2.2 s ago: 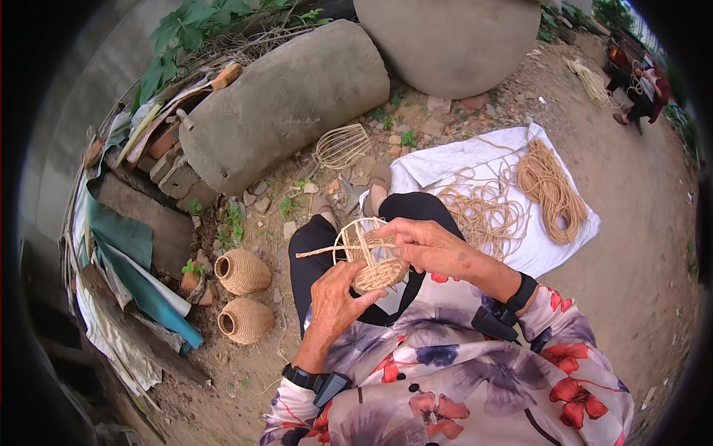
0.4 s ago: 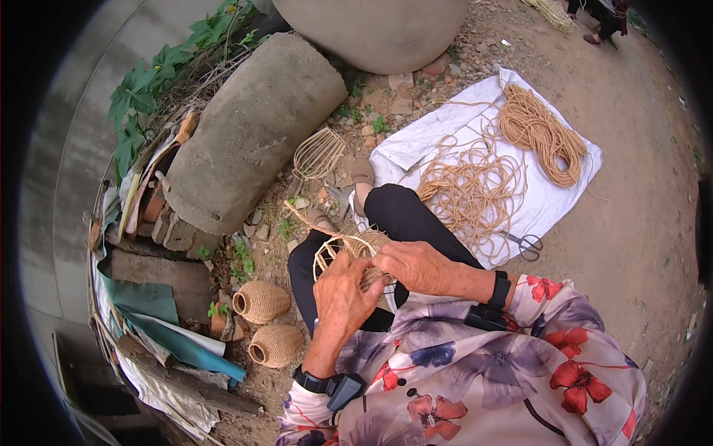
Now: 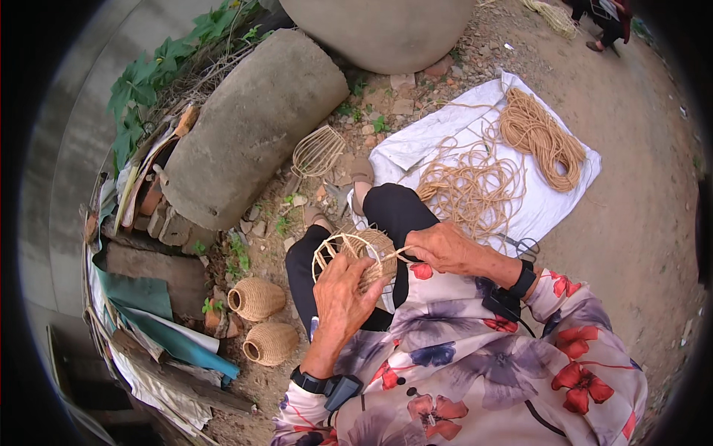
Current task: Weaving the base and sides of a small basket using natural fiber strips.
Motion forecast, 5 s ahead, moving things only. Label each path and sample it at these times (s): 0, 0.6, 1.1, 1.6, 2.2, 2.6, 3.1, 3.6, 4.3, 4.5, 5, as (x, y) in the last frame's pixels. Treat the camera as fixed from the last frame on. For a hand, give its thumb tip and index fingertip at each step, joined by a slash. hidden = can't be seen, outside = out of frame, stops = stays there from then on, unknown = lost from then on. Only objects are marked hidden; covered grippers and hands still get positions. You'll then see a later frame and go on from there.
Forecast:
partly woven small basket: (359, 254) (359, 259) (357, 252) (357, 253) (355, 263) (364, 266) (362, 266) (344, 270) stops
short tan fiber strand: (392, 254) (329, 243) (382, 249) (386, 251) (296, 238) (366, 205) (361, 218) (324, 289) (318, 294) (316, 296) (312, 299)
left hand: (380, 281)/(369, 262) (377, 285)/(371, 261) (379, 280)/(373, 248) (379, 272)/(369, 259) (346, 262)/(341, 267) (352, 244)/(349, 233) (354, 266)/(354, 242) (316, 299)/(310, 283) (337, 284)/(334, 250) (337, 282)/(336, 245) (298, 311)/(295, 293)
right hand: (413, 248)/(418, 241) (339, 247)/(349, 234) (401, 255)/(396, 244) (399, 250)/(404, 245) (395, 268)/(385, 246) (384, 293)/(374, 261) (381, 291)/(376, 261) (367, 287)/(360, 267) (362, 274)/(359, 268) (354, 273)/(353, 268) (367, 256)/(353, 254)

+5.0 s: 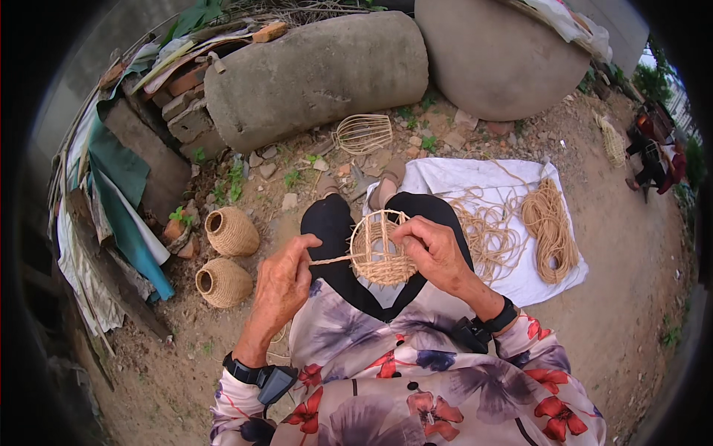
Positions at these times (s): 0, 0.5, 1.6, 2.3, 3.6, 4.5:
short tan fiber strand: (332, 260) (341, 270) (355, 264) (354, 264) (360, 257) hidden
left hand: (308, 265)/(320, 245) (319, 269)/(328, 255) (346, 267)/(343, 266) (350, 266)/(350, 260) (352, 260)/(353, 260) (367, 254)/(365, 252)
right hand: (406, 245)/(396, 237) (397, 271)/(382, 262) (399, 269)/(383, 257) (417, 261)/(409, 245) (384, 265)/(389, 256) (385, 243)/(388, 236)

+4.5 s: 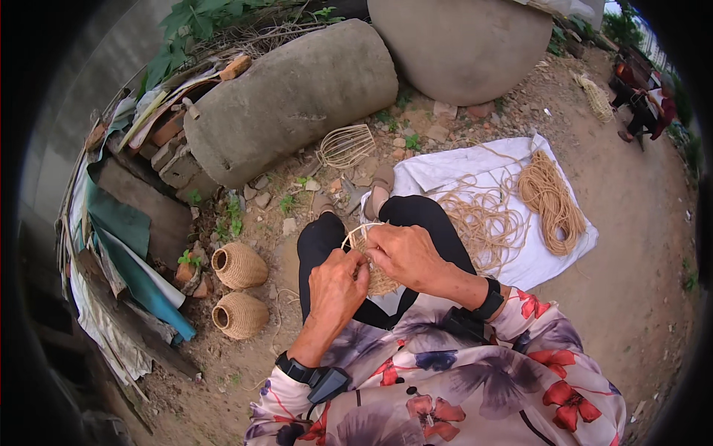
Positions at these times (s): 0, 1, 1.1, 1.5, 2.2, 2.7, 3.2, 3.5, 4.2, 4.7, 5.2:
partly woven small basket: (370, 259) (371, 265) (371, 266) (370, 260) (380, 266) (375, 265) (367, 256) (354, 259) (346, 265) (364, 250) (361, 254)
long tan fiber strand: hidden hidden hidden hidden hidden hidden hidden hidden (437, 278) (440, 288) (580, 161)
left hand: (362, 266)/(359, 265) (370, 263)/(365, 268) (371, 263)/(367, 267) (372, 265)/(365, 269) (368, 258)/(374, 250) (381, 242)/(384, 238) (331, 258)/(329, 264) (305, 263)/(308, 269) (299, 279)/(296, 277) (312, 273)/(309, 272) (317, 262)/(319, 260)
right hand: (376, 252)/(378, 245) (372, 254)/(364, 229) (373, 255)/(367, 233) (387, 264)/(387, 260) (402, 286)/(394, 277) (443, 273)/(436, 269) (454, 255)/(448, 249) (498, 278)/(496, 280) (451, 286)/(451, 282) (447, 308)/(447, 308) (576, 179)/(565, 178)

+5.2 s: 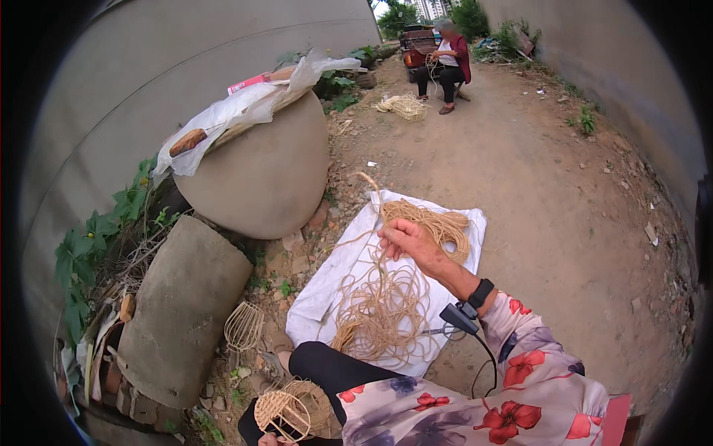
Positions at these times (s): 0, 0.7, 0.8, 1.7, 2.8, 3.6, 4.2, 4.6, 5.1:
partly woven small basket: (292, 411) (289, 413) (290, 413) (277, 415) (277, 415) (274, 408) (276, 410) (279, 409) (284, 406)
long tan fiber strand: (381, 217) (308, 390) (304, 381) (221, 382) (314, 418) (311, 420) (322, 429) (328, 373) (337, 371)
left hand: (269, 435)/(271, 431) (284, 434)/(283, 426) (275, 438)/(276, 431) (252, 428)/(245, 421) (319, 434)/(311, 434) (321, 432)/(321, 421) (334, 440)/(331, 433) (277, 411)/(271, 409) (278, 428)/(272, 426)
right hand: (388, 236)/(381, 242) (322, 354)/(324, 349) (325, 330)/(328, 326) (327, 295)/(310, 286) (329, 408)/(322, 407) (310, 409)/(305, 406) (305, 408)/(301, 404) (321, 419)/(308, 416) (327, 416)/(316, 410)

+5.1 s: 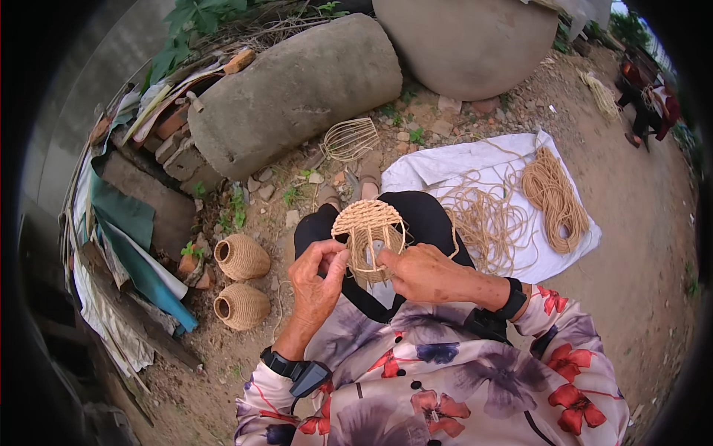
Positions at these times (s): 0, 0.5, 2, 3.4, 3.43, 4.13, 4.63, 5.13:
long tan fiber strand: (453, 243) (399, 297) (452, 251) (377, 264) (376, 263) (453, 253) (371, 280) (369, 270)
left hand: (344, 256)/(340, 249) (377, 290)/(391, 276) (369, 239)/(361, 235) (358, 259)/(352, 253) (358, 256)/(352, 251) (342, 247)/(340, 240) (370, 297)/(381, 287) (359, 275)/(357, 269)
right hand: (398, 277)/(391, 263) (398, 278)/(392, 273) (394, 284)/(383, 267) (388, 276)/(377, 275) (388, 273)/(376, 270) (387, 277)/(371, 260) (390, 284)/(377, 271) (386, 275)/(371, 266)

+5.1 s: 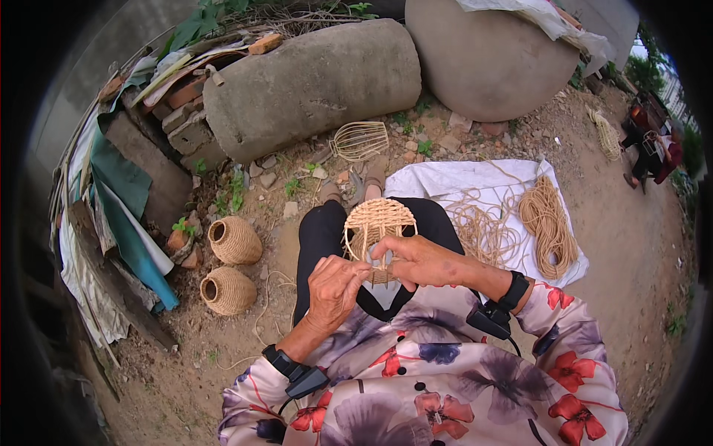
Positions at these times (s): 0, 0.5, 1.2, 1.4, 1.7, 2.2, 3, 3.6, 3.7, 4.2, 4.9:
long tan fiber strand: (378, 268) (458, 265) (367, 263) (377, 276) (377, 275) (380, 268) (388, 270) (369, 247) (375, 256) (414, 244) (416, 245)
left hand: (366, 272)/(367, 265) (378, 246)/(370, 244) (353, 250)/(353, 242) (361, 282)/(356, 274) (368, 281)/(361, 273) (367, 264)/(365, 257) (377, 280)/(374, 265) (386, 250)/(386, 240) (376, 256)/(376, 249) (367, 264)/(365, 256) (368, 243)/(368, 234)
right hand: (394, 274)/(378, 264) (392, 283)/(381, 255) (393, 284)/(379, 257) (388, 286)/(374, 270) (387, 284)/(373, 272) (388, 283)/(373, 270) (392, 232)/(399, 224) (377, 258)/(387, 247) (386, 266)/(398, 256) (377, 279)/(384, 263) (380, 271)/(383, 268)

